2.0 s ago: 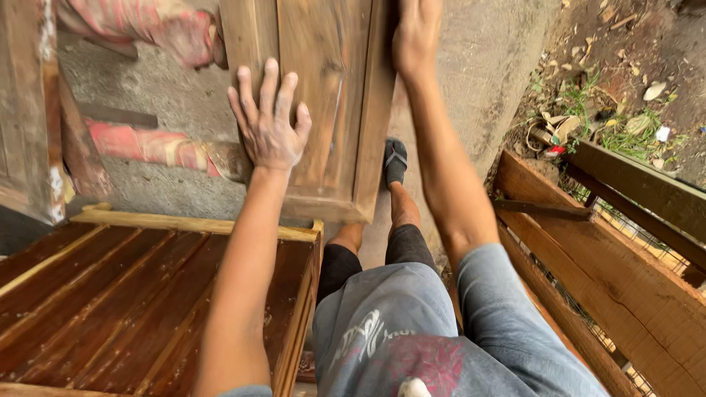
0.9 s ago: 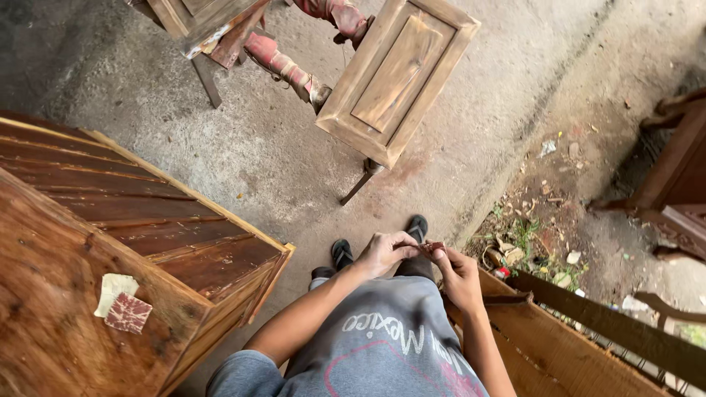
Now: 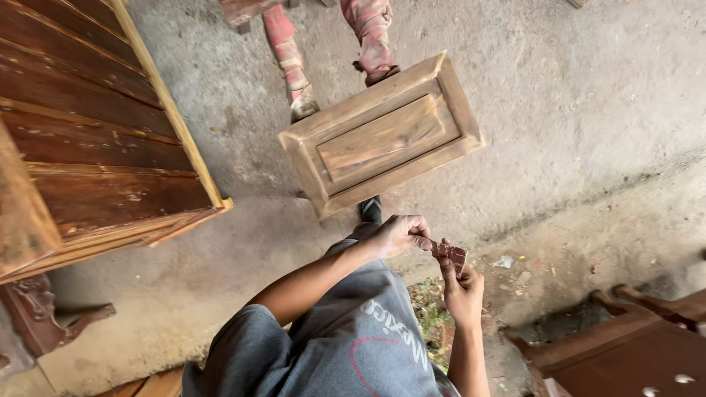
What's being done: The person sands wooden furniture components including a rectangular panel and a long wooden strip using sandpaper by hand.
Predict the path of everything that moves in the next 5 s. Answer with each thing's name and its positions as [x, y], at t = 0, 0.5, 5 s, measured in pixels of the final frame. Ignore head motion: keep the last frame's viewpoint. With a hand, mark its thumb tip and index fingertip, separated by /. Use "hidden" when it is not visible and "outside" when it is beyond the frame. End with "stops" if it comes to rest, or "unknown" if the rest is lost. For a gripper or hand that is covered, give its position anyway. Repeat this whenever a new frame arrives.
small piece of red sandpaper: [449, 256] [486, 179] [486, 115]
left hand: [432, 246]/[428, 238] [467, 175]/[464, 169] [414, 82]/[395, 78]
right hand: [447, 263]/[441, 274] [485, 184]/[477, 188] [485, 111]/[482, 117]

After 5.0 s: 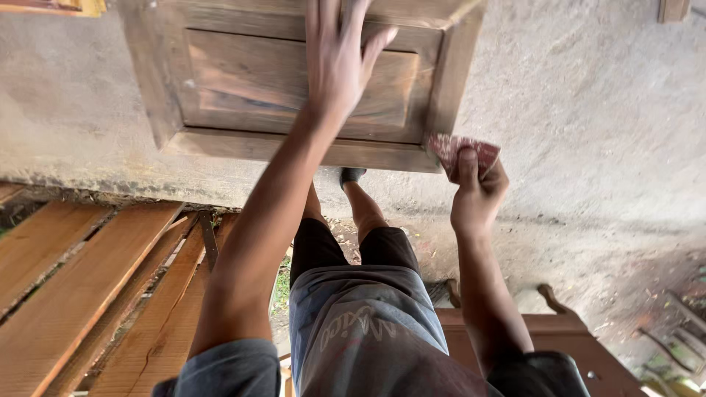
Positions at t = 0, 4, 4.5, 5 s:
small piece of red sandpaper: [462, 153] hidden [441, 162] [358, 138]
right hand: [466, 148]/[456, 152] [431, 46]/[431, 38] [427, 151]/[435, 159] [356, 143]/[359, 131]

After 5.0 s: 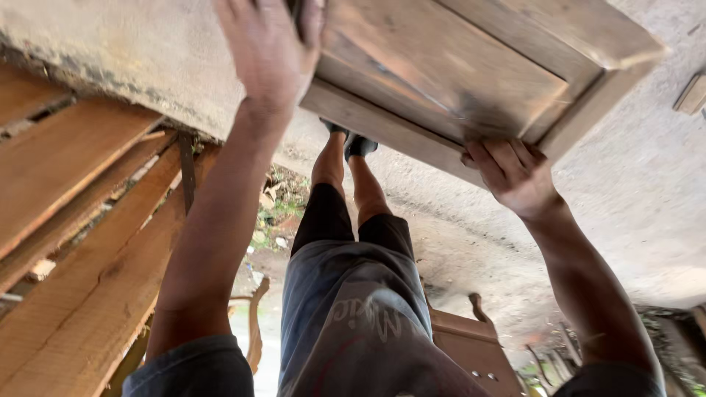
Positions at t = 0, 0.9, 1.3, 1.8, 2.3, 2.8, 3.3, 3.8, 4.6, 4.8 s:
small piece of red sandpaper: [468, 152] [471, 129] [577, 125] [488, 123] outside outside outside outside [482, 13] [529, 8]
left hand: outside outside [430, 103]/[454, 77] [468, 124]/[443, 103] [347, 21]/[308, 6] [330, 10]/[279, 3] [324, 15]/[255, 12] [335, 17]/[270, 14] [331, 22]/[274, 17] [343, 48]/[310, 35]
right hand: [462, 156]/[472, 146] [448, 124]/[453, 110] [570, 122]/[559, 110] [499, 128]/[482, 116] [446, 18]/outside outside [444, 16]/outside [452, 14]/outside outside outside/[526, 1]

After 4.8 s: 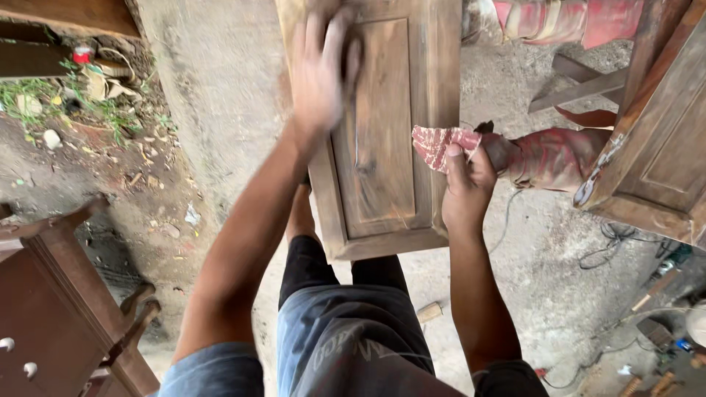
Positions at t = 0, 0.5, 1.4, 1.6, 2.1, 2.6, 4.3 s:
small piece of red sandpaper: [445, 146] [449, 190] [427, 115] [427, 16] [428, 51] [430, 84] [413, 156]
left hand: [353, 47]/[348, 12] [423, 189]/[428, 188] [386, 61]/[376, 20] [387, 58]/[377, 17] [386, 65]/[378, 27] [382, 65]/[371, 30] [379, 67]/[370, 32]
right hand: [454, 150]/[446, 142] [439, 186]/[463, 174] [420, 97]/[425, 90] [419, 25]/[421, 24] [419, 26]/[423, 24] [431, 91]/[434, 85] [420, 162]/[423, 149]

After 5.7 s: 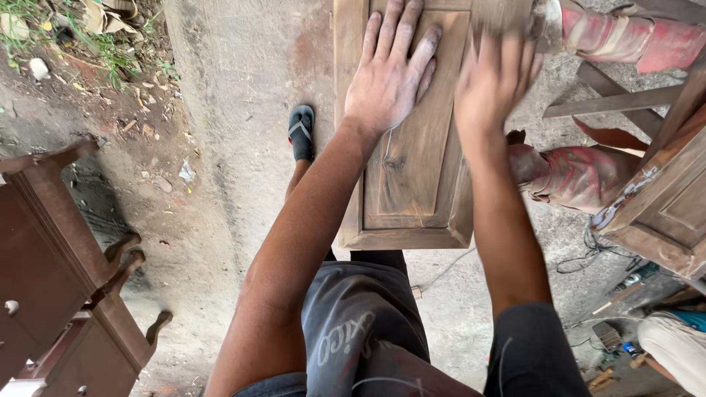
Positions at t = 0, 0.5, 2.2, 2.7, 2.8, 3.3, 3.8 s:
small piece of red sandpaper: hidden [485, 13] [459, 167] [457, 190] [460, 182] [509, 83] [494, 125]
right hand: [475, 59]/[485, 29] [483, 38]/[486, 32] [455, 169]/[460, 182] [457, 182]/[462, 197] [454, 179]/[457, 192] [486, 111]/[536, 77] [496, 127]/[504, 116]

